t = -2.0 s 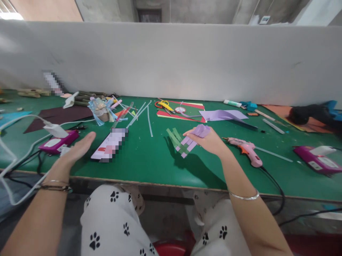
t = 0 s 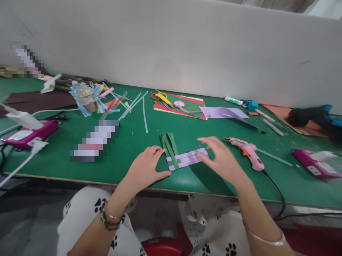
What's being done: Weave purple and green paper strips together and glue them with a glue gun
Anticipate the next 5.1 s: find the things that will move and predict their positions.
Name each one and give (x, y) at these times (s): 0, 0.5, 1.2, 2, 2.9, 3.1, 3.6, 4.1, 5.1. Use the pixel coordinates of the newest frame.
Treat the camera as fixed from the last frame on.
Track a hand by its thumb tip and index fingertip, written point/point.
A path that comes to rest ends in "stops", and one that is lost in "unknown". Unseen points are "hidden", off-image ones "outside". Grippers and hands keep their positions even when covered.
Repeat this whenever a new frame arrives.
left hand: (168, 170)/(165, 153) (170, 170)/(167, 159) (168, 166)/(168, 158) (169, 166)/(167, 159) (170, 166)/(167, 160) (170, 166)/(167, 162) (169, 166)/(167, 164) (168, 165)/(167, 164) (167, 162)/(166, 151)
right hand: (201, 152)/(198, 142) (182, 168)/(178, 157) (183, 168)/(181, 164) (182, 164)/(181, 165) (183, 163)/(185, 167) (184, 163)/(185, 167) (184, 166)/(183, 168) (184, 167)/(182, 166) (176, 165)/(175, 155)

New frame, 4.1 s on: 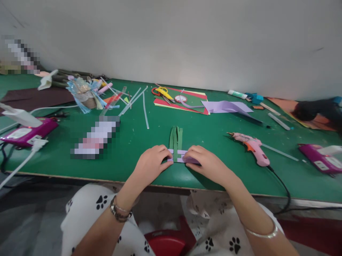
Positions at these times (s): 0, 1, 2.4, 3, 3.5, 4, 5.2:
left hand: (170, 161)/(170, 161) (170, 159)/(168, 148) (183, 182)/(174, 152) (183, 186)/(176, 155) (183, 187)/(176, 156) (174, 182)/(171, 152) (171, 167)/(172, 149)
right hand: (187, 164)/(184, 163) (179, 161)/(177, 151) (185, 162)/(183, 158) (189, 155)/(184, 153) (187, 159)/(180, 156) (186, 159)/(180, 157) (180, 163)/(176, 151)

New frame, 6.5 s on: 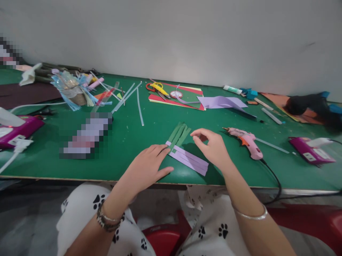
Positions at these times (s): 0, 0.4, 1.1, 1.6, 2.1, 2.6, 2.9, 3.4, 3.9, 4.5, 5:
left hand: (171, 167)/(169, 150) (170, 167)/(168, 150) (165, 164)/(167, 149) (163, 164)/(166, 152) (139, 140)/(144, 130) (128, 128)/(130, 120) (166, 155)/(167, 154) (164, 156)/(167, 149) (162, 157)/(165, 152) stops
right hand: (195, 138)/(191, 139) (189, 140)/(185, 140) (185, 144)/(180, 143) (185, 143)/(172, 140) (182, 146)/(174, 138) (185, 143)/(176, 137) (189, 141)/(182, 135) (189, 144)/(175, 139) (180, 143)/(175, 145) (177, 143)/(171, 143) (182, 140)/(177, 141)

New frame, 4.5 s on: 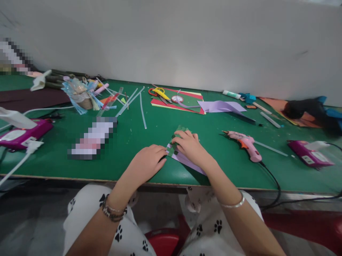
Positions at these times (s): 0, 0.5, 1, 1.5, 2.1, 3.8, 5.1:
left hand: (164, 159)/(167, 155) (164, 158)/(167, 155) (167, 159)/(166, 155) (167, 158)/(166, 155) (168, 150)/(172, 150) (164, 147)/(163, 148) (162, 147)/(159, 140)
right hand: (178, 145)/(173, 145) (183, 143)/(178, 143) (189, 145)/(187, 145) (183, 148)/(181, 149) (178, 151)/(174, 152) (255, 149)/(251, 157) (244, 147)/(246, 155)

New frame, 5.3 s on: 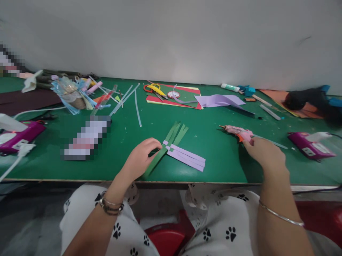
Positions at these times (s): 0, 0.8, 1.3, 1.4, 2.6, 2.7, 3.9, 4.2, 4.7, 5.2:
woven purple and green paper strips: (178, 149) (180, 149) (180, 148) (179, 148) (176, 150) (174, 148) (173, 141) (177, 136) (180, 133) (180, 132)
left hand: (161, 149)/(161, 152) (167, 154)/(171, 147) (167, 155)/(169, 145) (166, 155)/(168, 144) (163, 161)/(167, 153) (164, 160)/(167, 154) (167, 146)/(169, 143) (171, 135)/(170, 139) (174, 123)/(169, 133) (171, 124)/(167, 129)
right hand: (242, 140)/(244, 149) (242, 139)/(245, 146) (242, 139)/(246, 144) (241, 137)/(244, 139) (181, 157)/(178, 150) (178, 158)/(175, 150) (175, 141)/(173, 145) (177, 133)/(175, 137) (185, 120)/(180, 123) (192, 122)/(195, 129)

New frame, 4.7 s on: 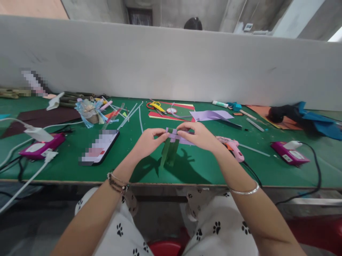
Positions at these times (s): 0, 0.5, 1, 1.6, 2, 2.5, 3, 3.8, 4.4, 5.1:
woven purple and green paper strips: (175, 142) (174, 140) (173, 140) (174, 139) (174, 148) (168, 151) (169, 154) stops
left hand: (170, 133)/(167, 141) (168, 134)/(165, 138) (166, 134)/(163, 137) (164, 133)/(163, 132) (165, 144)/(163, 135) (154, 153)/(156, 146) (156, 161)/(160, 153) (164, 162)/(165, 153) stops
right hand: (178, 132)/(175, 134) (183, 133)/(187, 138) (182, 133)/(186, 138) (182, 137)/(185, 141) (179, 141)/(180, 144) (165, 143)/(163, 145) (171, 147)/(167, 143) (177, 156)/(171, 156) (179, 158)/(176, 158) (181, 156)/(177, 155)

